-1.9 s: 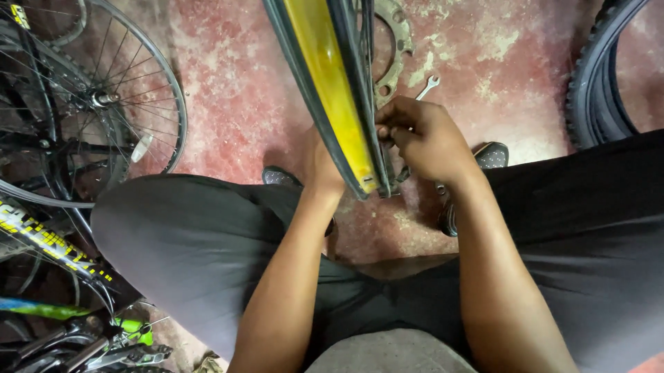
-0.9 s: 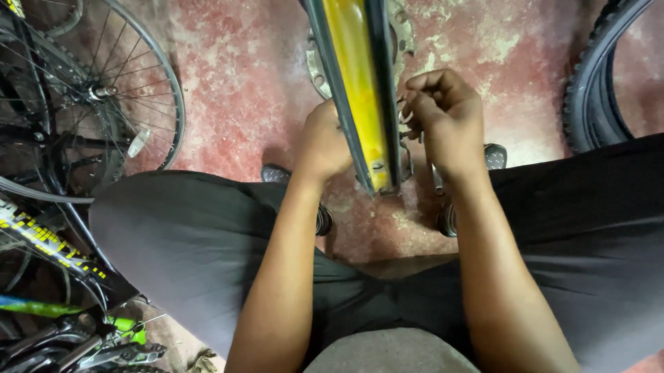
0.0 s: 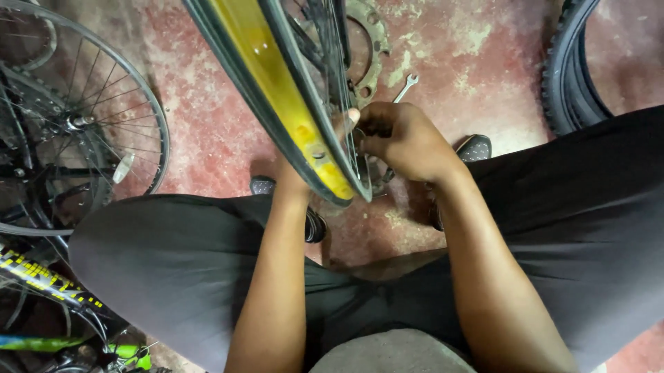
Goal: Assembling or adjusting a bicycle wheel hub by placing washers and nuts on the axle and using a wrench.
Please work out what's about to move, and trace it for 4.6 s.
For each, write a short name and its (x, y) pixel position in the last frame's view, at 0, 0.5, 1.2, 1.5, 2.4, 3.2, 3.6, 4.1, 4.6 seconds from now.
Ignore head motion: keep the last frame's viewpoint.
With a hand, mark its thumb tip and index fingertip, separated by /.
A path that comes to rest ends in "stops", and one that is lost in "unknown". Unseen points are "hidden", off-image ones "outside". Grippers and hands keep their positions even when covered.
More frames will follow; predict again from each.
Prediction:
bicycle wheel with yellow rim tape: (290, 93) (281, 92) (272, 92) (273, 94) (286, 94) (296, 90) (297, 88) (306, 90) (312, 90)
round silver spoke wrench: (359, 140) (358, 151) (355, 160) (350, 147) (359, 144) (355, 143) (354, 145) hidden hidden
left hand: (347, 144)/(347, 137) (332, 155)/(333, 147) (325, 165)/(326, 155) (324, 166)/(325, 156) (344, 132)/(342, 115) (348, 122)/(345, 123) (342, 122)/(341, 123) (333, 140)/(335, 141) (320, 144)/(324, 145)
right hand: (361, 150)/(352, 133) (367, 148)/(358, 147) (361, 152)/(353, 144) (358, 150)/(352, 139) (360, 159)/(355, 143) (352, 154)/(355, 144) (353, 155)/(357, 147) (350, 161)/(359, 148) (357, 153)/(370, 151)

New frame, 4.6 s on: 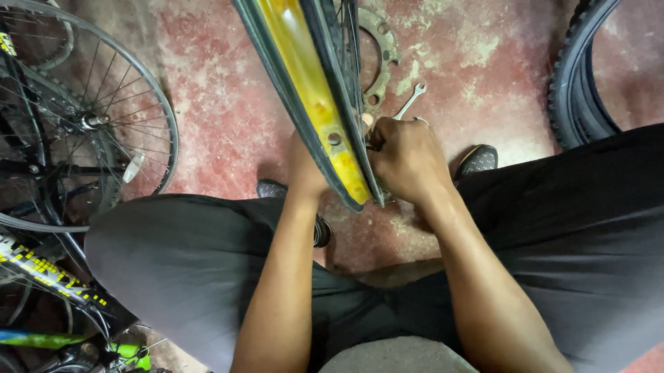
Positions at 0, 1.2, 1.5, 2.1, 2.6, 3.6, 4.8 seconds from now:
bicycle wheel with yellow rim tape: (319, 95) (316, 97) (309, 97) (304, 95) (301, 95) (315, 99) (341, 97)
round silver spoke wrench: hidden (394, 119) (392, 123) (370, 153) (365, 157) hidden (386, 117)
left hand: (326, 148)/(329, 150) (319, 126)/(331, 134) (319, 130)/(331, 136) (327, 132)/(335, 136) (334, 133)/(340, 133) (346, 132)/(348, 124) (354, 137)/(347, 114)
right hand: (364, 157)/(377, 155) (394, 117)/(388, 104) (396, 117)/(390, 107) (371, 150)/(364, 141) (370, 155)/(365, 148) (363, 170)/(358, 152) (388, 117)/(382, 108)

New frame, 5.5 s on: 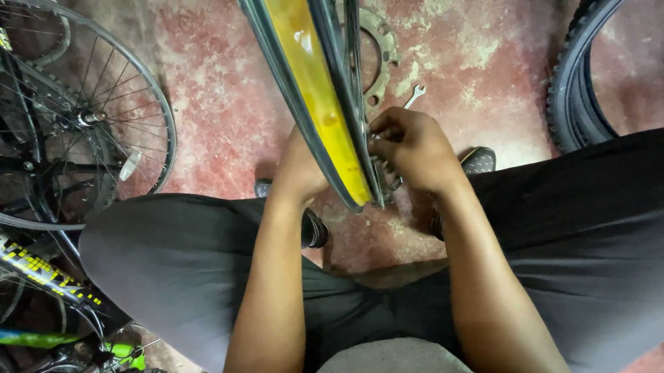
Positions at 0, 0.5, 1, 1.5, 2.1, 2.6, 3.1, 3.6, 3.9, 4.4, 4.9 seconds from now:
bicycle wheel with yellow rim tape: (323, 95) (303, 98) (312, 94) (334, 90) (337, 92) (327, 95) (315, 96) (317, 98) (307, 97) (324, 92) (340, 89)
round silver spoke wrench: (373, 138) (371, 144) (374, 164) hidden hidden (393, 123) (388, 117) (376, 156) (377, 161) (378, 158) hidden
left hand: (354, 138)/(350, 118) (352, 135)/(350, 122) (349, 132)/(350, 126) (346, 130)/(345, 122) (354, 129)/(352, 123) (333, 126)/(350, 120) (341, 127)/(353, 120) (344, 131)/(350, 122) (348, 131)/(351, 121) (361, 127)/(358, 115) (365, 120)/(356, 107)
right hand: (374, 148)/(371, 134) (373, 157)/(365, 145) (385, 164)/(365, 149) (378, 167)/(363, 144) (372, 166)/(366, 151) (394, 124)/(395, 106) (396, 118)/(395, 103) (381, 161)/(378, 146) (377, 167)/(370, 150) (384, 162)/(371, 148) (392, 162)/(372, 154)

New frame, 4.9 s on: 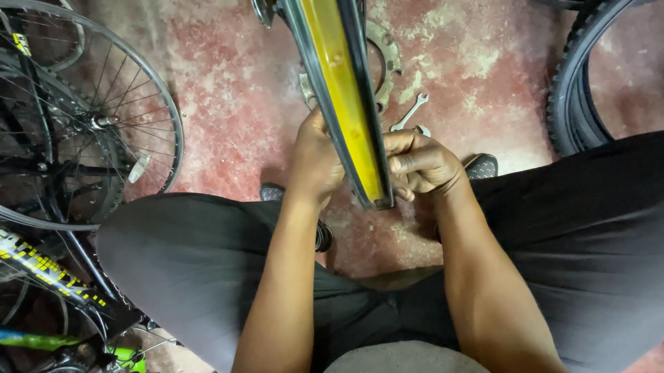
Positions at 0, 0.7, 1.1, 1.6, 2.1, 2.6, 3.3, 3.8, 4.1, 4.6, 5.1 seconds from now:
bicycle wheel with yellow rim tape: (345, 95) (352, 96) (360, 94) (362, 96) (365, 96) (364, 92) (364, 94) (330, 90) (325, 93) (307, 93) (309, 96)
round silver spoke wrench: hidden hidden hidden hidden hidden hidden (405, 126) (401, 124) (391, 139) (377, 163) (373, 168)
left hand: (369, 125)/(360, 113) (369, 124)/(362, 114) (371, 119)/(360, 123) (369, 119)/(361, 120) (372, 121)/(364, 118) (373, 121)/(365, 117) (329, 97)/(336, 91) (344, 94)/(341, 102) (353, 98)/(348, 105) (335, 126)/(333, 127) (322, 145)/(322, 143)
right hand: (395, 167)/(375, 159) (395, 176)/(383, 166) (403, 167)/(397, 166) (397, 173)/(399, 172) (390, 178)/(393, 172) (382, 169)/(386, 165) (400, 146)/(396, 120) (396, 139)/(401, 112) (391, 154)/(390, 127) (378, 170)/(374, 159) (387, 176)/(374, 160)

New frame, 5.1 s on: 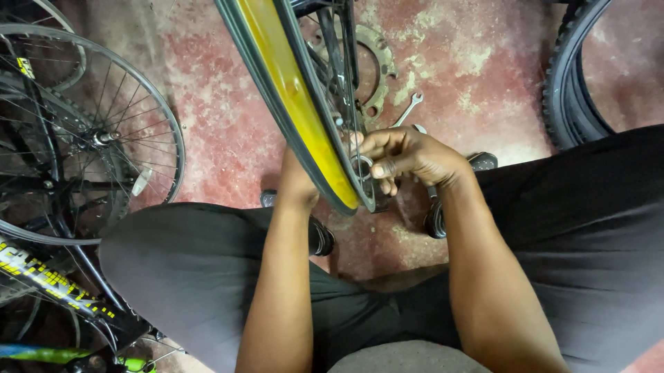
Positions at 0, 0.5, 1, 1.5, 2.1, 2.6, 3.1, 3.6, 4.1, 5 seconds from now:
round silver spoke wrench: (362, 167) (363, 163) (373, 135) (372, 135) (367, 156) (366, 164) (359, 164) (384, 119) (357, 156) hidden
left hand: (316, 146)/(317, 144) (314, 154)/(315, 151) (319, 156)/(318, 154) (324, 155)/(323, 152) (323, 159)/(322, 156) (321, 163)/(320, 160) (322, 165)/(321, 163) (323, 164)/(322, 161) (325, 164)/(325, 162) (341, 147)/(340, 145)
right hand: (375, 174)/(363, 158) (364, 176)/(354, 156) (377, 140)/(372, 120) (371, 145)/(372, 122) (366, 168)/(366, 150) (370, 176)/(361, 157) (358, 175)/(360, 157) (381, 132)/(384, 111) (362, 171)/(353, 151) (352, 178)/(348, 162)

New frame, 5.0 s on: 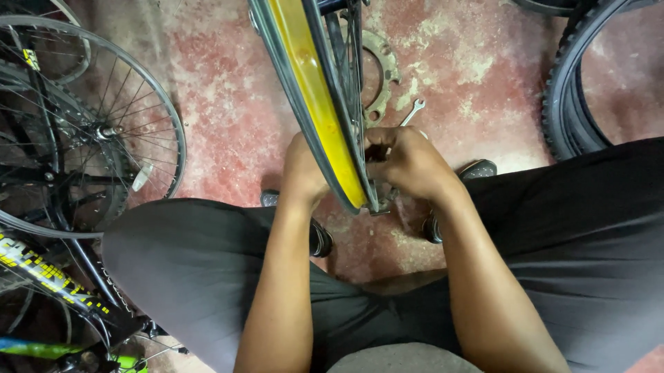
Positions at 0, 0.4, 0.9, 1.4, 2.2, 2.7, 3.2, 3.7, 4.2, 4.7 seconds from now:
bicycle wheel with yellow rim tape: (316, 98) (332, 95) (338, 97) (352, 103) (329, 117) (316, 122) (311, 133) (318, 127) (306, 122) (309, 120)
round silver spoke wrench: hidden hidden hidden (387, 127) (380, 150) (375, 155) (373, 154) (377, 158) (370, 159) (367, 161)
left hand: (351, 148)/(349, 146) (349, 150)/(348, 147) (349, 152)/(349, 150) (368, 146)/(358, 133) (377, 158)/(374, 147) (336, 148)/(336, 141) (323, 167)/(324, 160) (328, 173)/(329, 166) stops
right hand: (360, 179)/(357, 163) (365, 165)/(359, 158) (362, 159)/(361, 149) (382, 136)/(384, 119) (381, 163)/(370, 146) (373, 169)/(366, 156) (377, 164)/(367, 151) (376, 165)/(366, 154) (365, 176)/(367, 168) (370, 166)/(365, 154)

